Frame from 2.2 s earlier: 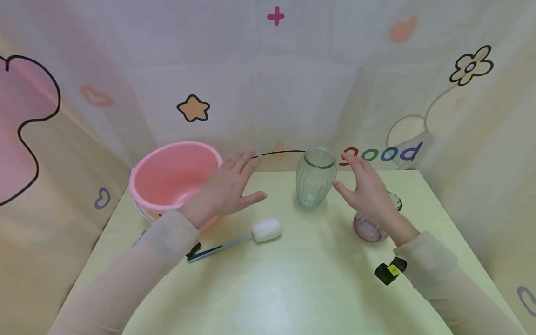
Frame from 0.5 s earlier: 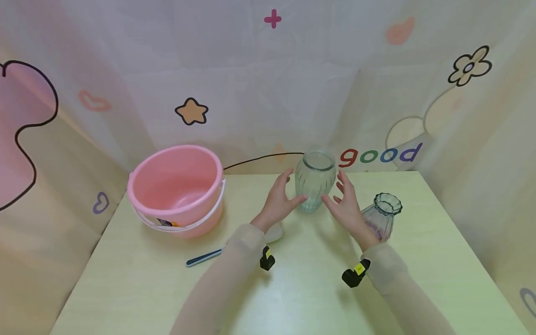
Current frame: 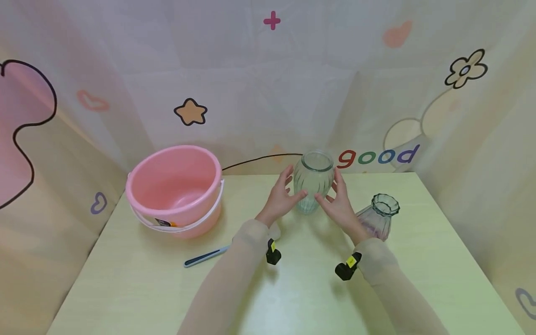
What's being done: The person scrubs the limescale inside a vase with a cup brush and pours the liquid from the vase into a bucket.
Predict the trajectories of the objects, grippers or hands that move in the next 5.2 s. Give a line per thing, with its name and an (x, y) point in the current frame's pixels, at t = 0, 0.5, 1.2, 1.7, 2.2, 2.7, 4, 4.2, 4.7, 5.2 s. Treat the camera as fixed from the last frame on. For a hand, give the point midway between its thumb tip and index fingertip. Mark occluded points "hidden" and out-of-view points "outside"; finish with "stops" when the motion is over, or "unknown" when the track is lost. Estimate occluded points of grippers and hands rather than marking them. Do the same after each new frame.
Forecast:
clear green ribbed glass vase: (313, 182) (313, 182) (314, 182) (312, 181) (310, 182) (304, 188) (285, 233) (283, 236) (283, 240) (284, 242)
left hand: (299, 177) (300, 176) (304, 179) (302, 178) (299, 181) (294, 188) (275, 231) (274, 233) (275, 239) (275, 241)
right hand: (324, 180) (323, 179) (320, 178) (318, 177) (317, 178) (312, 187) (297, 229) (296, 232) (296, 237) (295, 239)

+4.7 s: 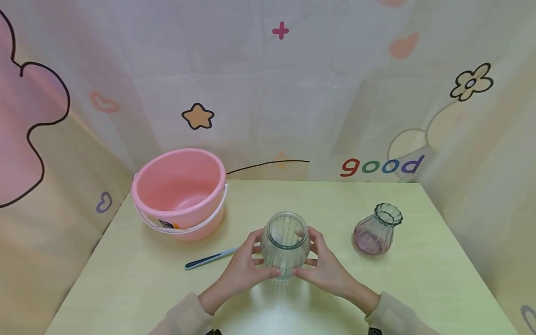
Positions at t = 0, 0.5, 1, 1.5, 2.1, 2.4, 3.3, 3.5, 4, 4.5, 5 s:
blue-handled cup brush with white sponge head: (234, 250) (234, 250) (234, 250) (234, 250) (234, 250) (234, 250) (237, 247) (237, 248) (235, 244) (231, 232) (231, 232)
left hand: (276, 244) (276, 246) (276, 246) (272, 248) (243, 243) (226, 248) (208, 259) (208, 259) (212, 250) (224, 229) (227, 212)

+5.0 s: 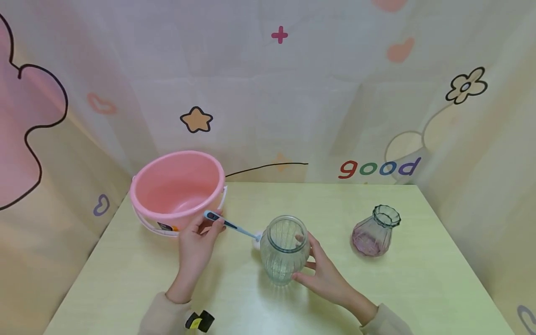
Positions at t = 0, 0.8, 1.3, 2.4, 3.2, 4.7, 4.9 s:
blue-handled cup brush with white sponge head: (244, 232) (248, 221) (240, 219) (240, 224) (243, 228) (241, 191) (245, 179)
left hand: (226, 214) (243, 193) (247, 185) (249, 186) (248, 195) (240, 149) (238, 132)

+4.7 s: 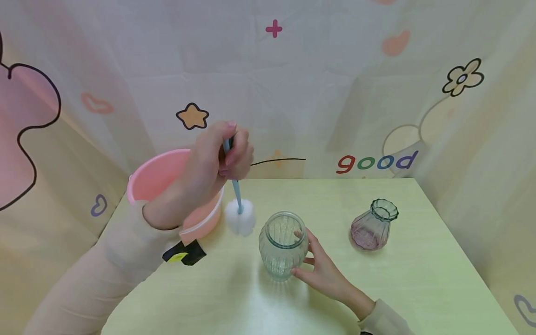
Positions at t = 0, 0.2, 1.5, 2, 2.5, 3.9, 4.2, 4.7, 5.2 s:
blue-handled cup brush with white sponge head: (236, 188) (240, 176) (287, 204) (285, 215) (284, 225) (288, 245) (288, 246) (286, 232) (287, 226)
left hand: (235, 146) (232, 129) (295, 161) (291, 172) (289, 187) (298, 223) (298, 223) (294, 201) (294, 192)

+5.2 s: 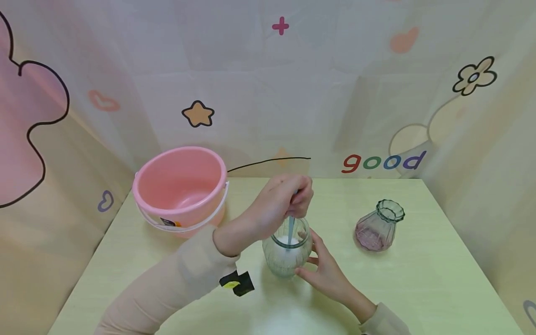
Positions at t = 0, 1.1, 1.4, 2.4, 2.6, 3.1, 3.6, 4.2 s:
blue-handled cup brush with white sponge head: (291, 226) (292, 238) (291, 238) (292, 220) (292, 222) (292, 228) (290, 236) (290, 240)
left hand: (299, 192) (301, 213) (298, 210) (300, 184) (301, 188) (299, 196) (297, 205) (297, 213)

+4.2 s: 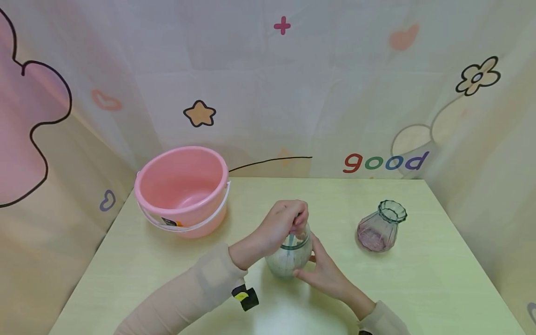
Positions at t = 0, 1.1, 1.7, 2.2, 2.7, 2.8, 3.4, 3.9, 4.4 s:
blue-handled cup brush with white sponge head: (291, 240) (293, 231) (289, 220) (287, 221) (290, 230) (290, 232) (289, 231) (289, 228) (288, 224)
left hand: (299, 214) (299, 200) (296, 185) (292, 189) (297, 201) (297, 204) (295, 203) (296, 200) (294, 192)
right hand: (297, 243) (297, 241) (296, 236) (297, 236) (298, 234) (298, 234) (300, 234) (300, 229) (299, 229)

